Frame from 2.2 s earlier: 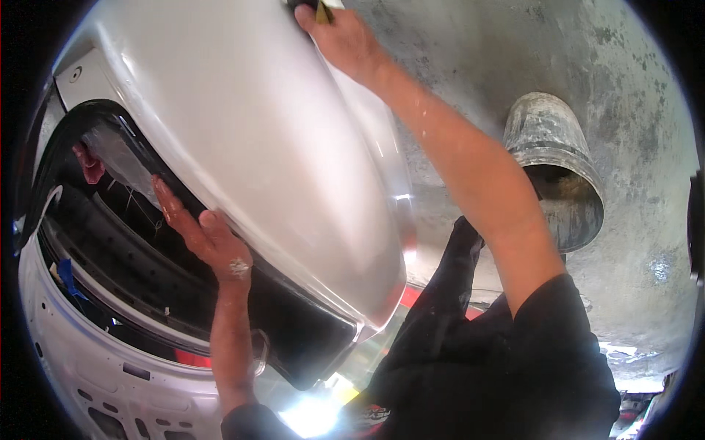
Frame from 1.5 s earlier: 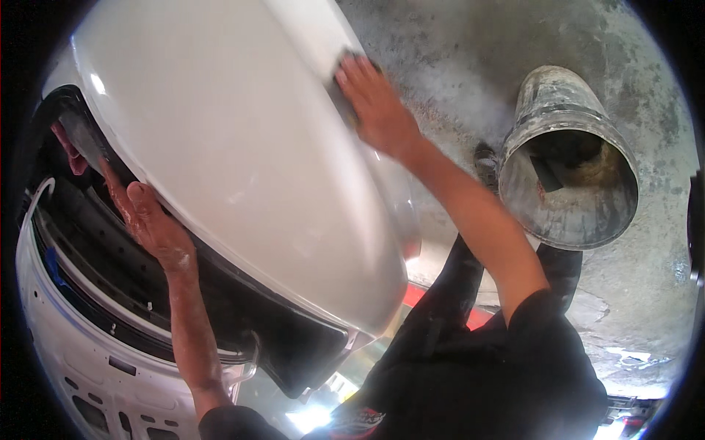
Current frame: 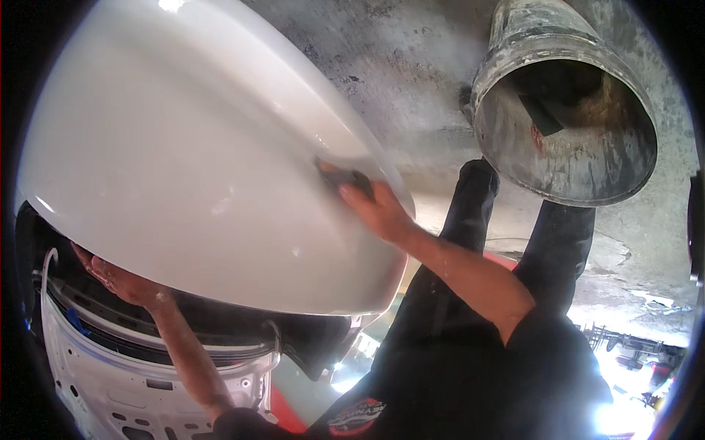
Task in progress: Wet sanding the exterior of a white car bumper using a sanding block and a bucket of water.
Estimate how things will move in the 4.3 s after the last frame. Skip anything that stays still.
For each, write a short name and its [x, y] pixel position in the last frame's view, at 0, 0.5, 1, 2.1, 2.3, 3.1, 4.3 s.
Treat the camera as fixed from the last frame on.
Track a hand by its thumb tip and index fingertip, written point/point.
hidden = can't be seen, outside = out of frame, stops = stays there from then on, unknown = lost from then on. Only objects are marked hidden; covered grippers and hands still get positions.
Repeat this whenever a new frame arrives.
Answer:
yellow sanding block wrapped in dark sandpaper: [346, 180] [350, 195] [316, 199] [167, 87] [154, 83] [132, 17] hidden
left hand: [144, 247]/[93, 240] [151, 247]/[94, 237] [131, 236]/[96, 231] [97, 263]/[81, 237] [96, 270]/[81, 236] [97, 263]/[77, 238] unknown
right hand: [341, 192]/[329, 172] [355, 220]/[339, 188] [319, 226]/[292, 178] [163, 128]/[154, 84] [153, 113]/[142, 68] [127, 15]/[133, 42] unknown

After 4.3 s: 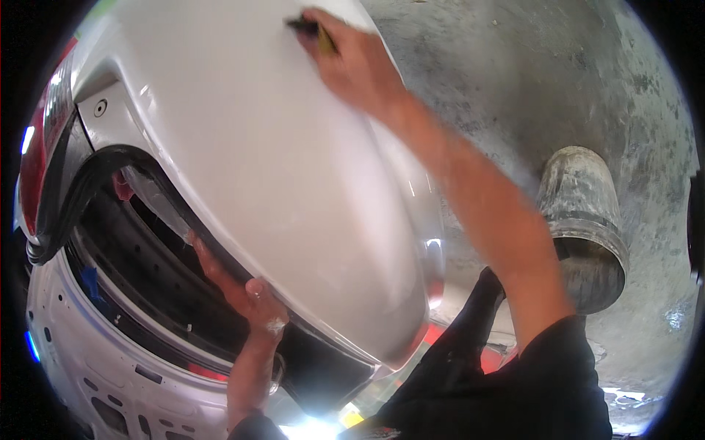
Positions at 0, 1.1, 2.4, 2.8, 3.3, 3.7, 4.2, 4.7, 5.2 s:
yellow sanding block wrapped in dark sandpaper: [314, 32] [336, 137] [365, 179] [314, 111] [225, 134] [208, 145] [187, 119] [134, 58] [151, 108]
right hand: [302, 38]/[307, 32] [322, 165]/[317, 109] [351, 217]/[361, 161] [296, 139]/[302, 108] [216, 169]/[202, 96] [209, 174]/[185, 111] [186, 148]/[164, 81] [129, 83]/[130, 44] [160, 128]/[132, 86]

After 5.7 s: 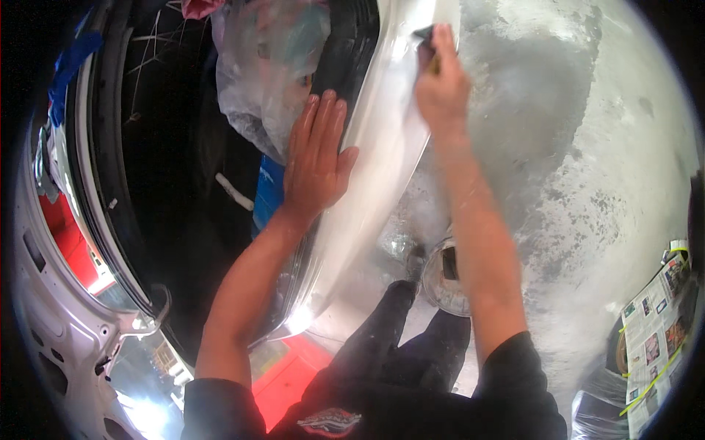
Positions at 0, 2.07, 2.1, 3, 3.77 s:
yellow sanding block wrapped in dark sandpaper: [431, 47] [405, 124] [414, 103] [331, 294] [333, 289]
left hand: [353, 148]/[342, 105] [363, 154]/[351, 113] [364, 153]/[353, 112] [350, 154]/[335, 122] [347, 152]/[332, 120]
right hand: [424, 55]/[438, 25] [383, 147]/[417, 117] [397, 111]/[431, 85] [323, 296]/[342, 283] [328, 287]/[339, 276]

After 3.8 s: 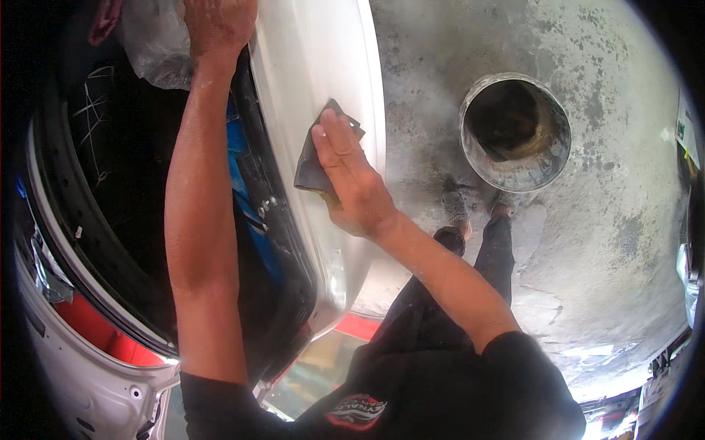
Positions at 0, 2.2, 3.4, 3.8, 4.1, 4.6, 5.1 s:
yellow sanding block wrapped in dark sandpaper: [324, 154] [373, 122] [393, 219] [390, 197] [387, 171] [365, 159] [371, 148]
right hand: [320, 162]/[315, 116] [359, 138]/[373, 105] [386, 213]/[388, 199] [387, 195]/[379, 194] [380, 176]/[383, 164] [357, 168]/[371, 137] [354, 157]/[362, 130]

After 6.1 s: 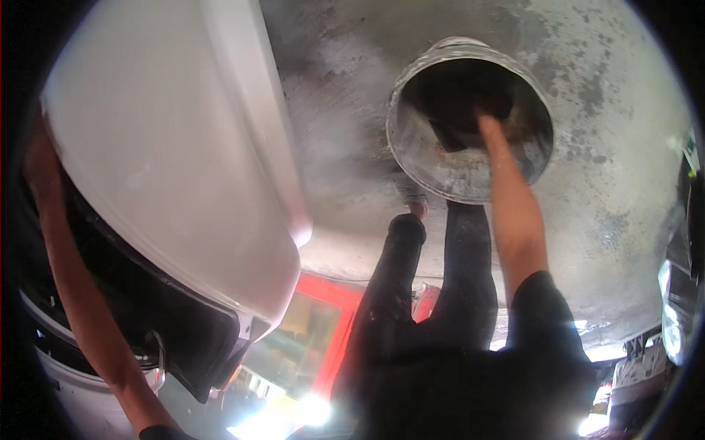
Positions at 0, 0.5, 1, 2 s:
yellow sanding block wrapped in dark sandpaper: [495, 104] [438, 118] [328, 157] [376, 278]
right hand: [454, 97]/[458, 95] [434, 96]/[436, 86] [326, 163]/[318, 150] [380, 283]/[374, 263]

